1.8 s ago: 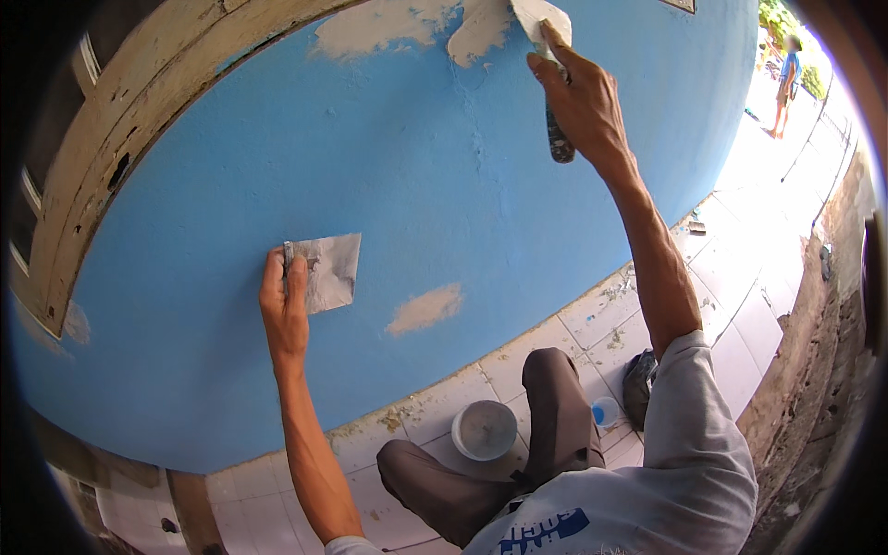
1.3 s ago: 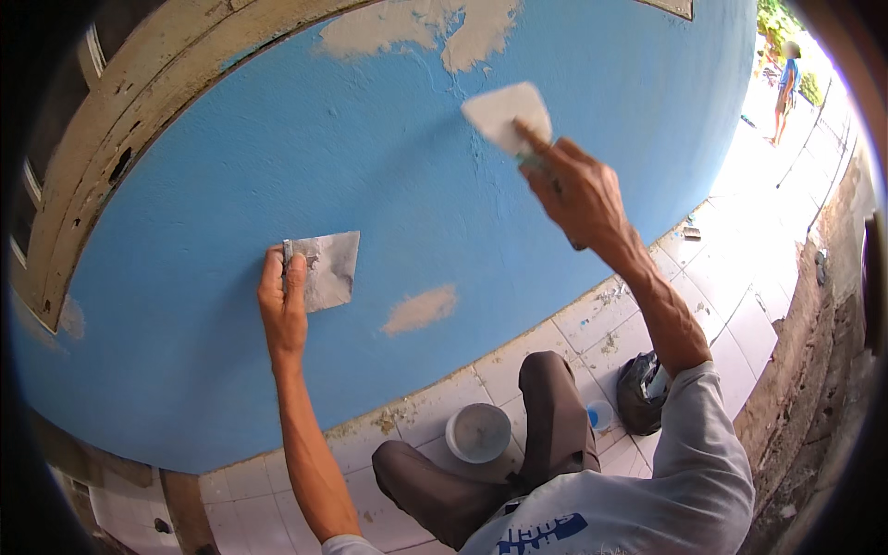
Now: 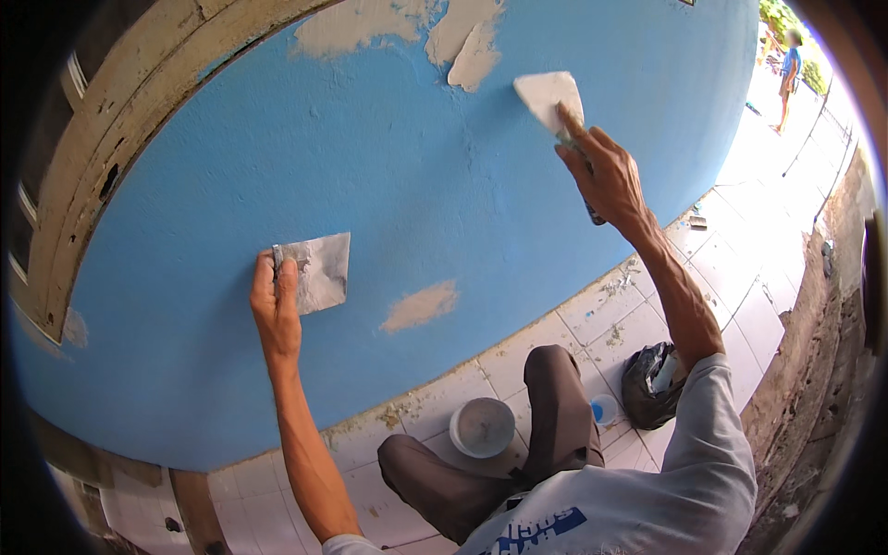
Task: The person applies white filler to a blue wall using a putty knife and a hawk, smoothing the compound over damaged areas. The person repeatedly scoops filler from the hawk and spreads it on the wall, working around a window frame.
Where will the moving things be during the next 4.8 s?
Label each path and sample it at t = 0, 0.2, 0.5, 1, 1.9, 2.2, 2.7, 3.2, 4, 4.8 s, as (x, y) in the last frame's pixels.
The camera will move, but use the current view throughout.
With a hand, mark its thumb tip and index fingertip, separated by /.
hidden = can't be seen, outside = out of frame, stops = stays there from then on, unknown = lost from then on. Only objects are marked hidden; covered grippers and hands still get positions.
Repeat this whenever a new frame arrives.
putty knife with green handle: (566, 129) (545, 83) (494, 138) (506, 92) (529, 146) (467, 123) (490, 113) (515, 236) (546, 193) (511, 178)
flat metal hawk plate: (314, 273) (313, 273) (314, 272) (314, 273) (312, 275) (313, 271) (313, 273) (314, 275) (394, 413) (416, 427)
left hand: (285, 262)/(294, 264) (284, 262)/(295, 266) (287, 262)/(297, 268) (285, 263)/(295, 271) (285, 263)/(294, 268) (286, 260)/(296, 267) (287, 260)/(296, 270) (285, 260)/(296, 275) (372, 401)/(371, 415) (397, 415)/(393, 429)
right hand: (561, 153)/(560, 108) (533, 98)/(542, 61) (493, 170)/(488, 118) (496, 117)/(504, 70) (520, 168)/(531, 123) (448, 151)/(470, 101) (475, 141)/(492, 91) (517, 268)/(519, 217) (544, 216)/(547, 175) (539, 196)/(502, 176)

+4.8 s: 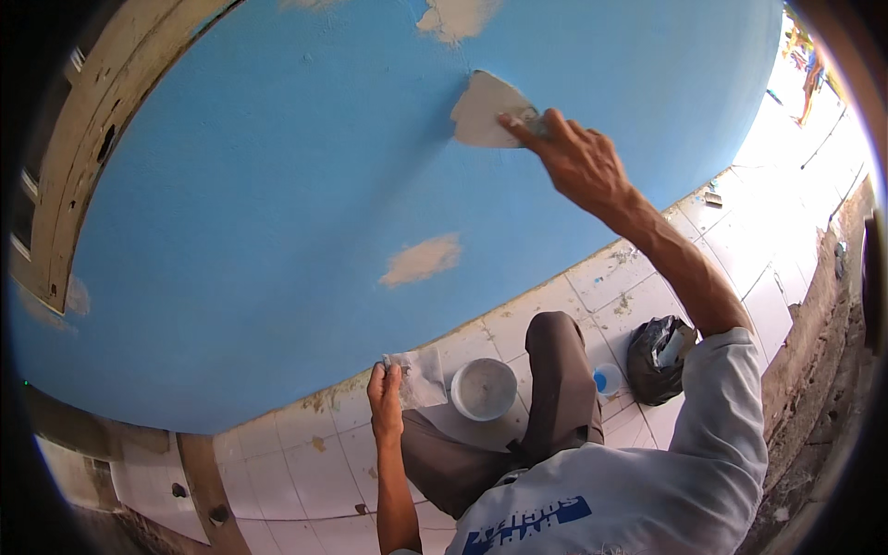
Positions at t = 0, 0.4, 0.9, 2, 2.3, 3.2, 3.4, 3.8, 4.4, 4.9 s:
putty knife with green handle: (516, 121) (507, 116) (550, 154) (515, 318) (483, 330) (381, 89) (361, 82) (384, 122) (319, 71) (361, 147)
flat metal hawk plate: (415, 379) (411, 372) (419, 378) (408, 307) (413, 328) (361, 459) (353, 532) outside outside outside
left hand: (396, 366)/(391, 381) (392, 360)/(390, 371) (396, 368)/(397, 372) (388, 324)/(375, 315) (406, 344)/(403, 336) (342, 459)/(337, 460) (335, 528)/(327, 525) outside outside outside
right hand: (546, 140)/(506, 117) (543, 135)/(502, 116) (568, 177)/(539, 153) (538, 305)/(518, 325) (512, 312)/(490, 340) (329, 112)/(422, 69) (313, 106)/(404, 61) (359, 95)/(412, 123) (268, 95)/(367, 49) (328, 183)/(389, 111)

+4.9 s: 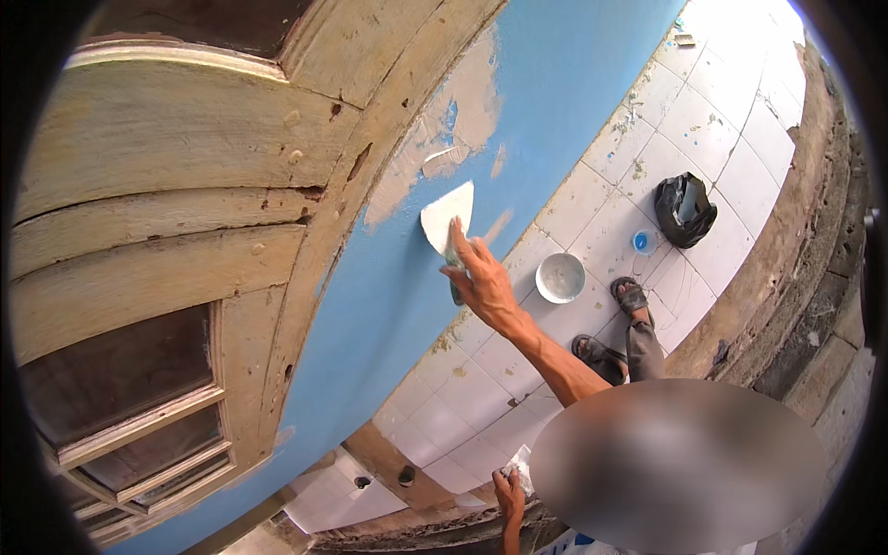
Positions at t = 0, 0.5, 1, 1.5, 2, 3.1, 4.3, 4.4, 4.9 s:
putty knife with green handle: (452, 244) (424, 246) (444, 203) (453, 222) (491, 154) (448, 262) (584, 260) (584, 271) (557, 269)
flat metal hawk plate: (519, 469) (520, 467) (520, 470) (522, 467) (525, 470) (543, 459) (541, 366) (546, 344) (559, 307)
left hand: (514, 470)/(504, 469) (517, 468)/(507, 469) (518, 470)/(508, 471) (519, 468)/(508, 469) (522, 470)/(511, 472) (535, 459)/(525, 461) (530, 365)/(528, 365) (533, 343)/(532, 342) (547, 295)/(540, 293)
right hand: (442, 272)/(457, 214) (408, 282)/(433, 212) (435, 241)/(453, 181) (478, 243)/(448, 222) (521, 175)/(486, 154) (442, 301)/(452, 242) (596, 266)/(585, 255) (598, 273)/(587, 267) (567, 270)/(566, 271)

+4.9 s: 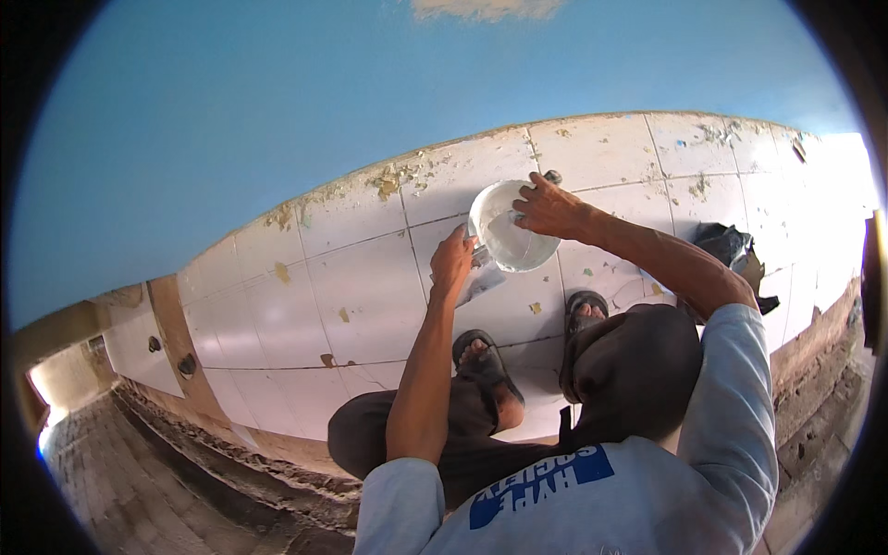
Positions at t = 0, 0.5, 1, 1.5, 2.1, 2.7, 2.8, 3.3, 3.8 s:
putty knife with green handle: (522, 211) (539, 210) (575, 216) (586, 167) (568, 186) (595, 150) (619, 145) (588, 180) (736, 92)
flat metal hawk plate: (480, 271) (488, 264) (476, 231) (506, 185) (501, 196) (514, 181) (495, 169) (512, 149) (431, 128)
left hand: (474, 240)/(465, 231) (474, 235)/(471, 233) (455, 214)/(458, 213) (468, 172)/(466, 166) (469, 168)/(472, 165) (471, 163)/(470, 160) (461, 162)/(456, 158) (493, 175)/(491, 170) (410, 143)/(400, 141)
right hand: (535, 223)/(532, 224) (560, 214)/(557, 211) (591, 225)/(584, 229) (606, 188)/(597, 158) (587, 199)/(583, 166) (607, 175)/(606, 144) (623, 172)/(616, 151) (616, 191)/(596, 197) (789, 147)/(711, 129)

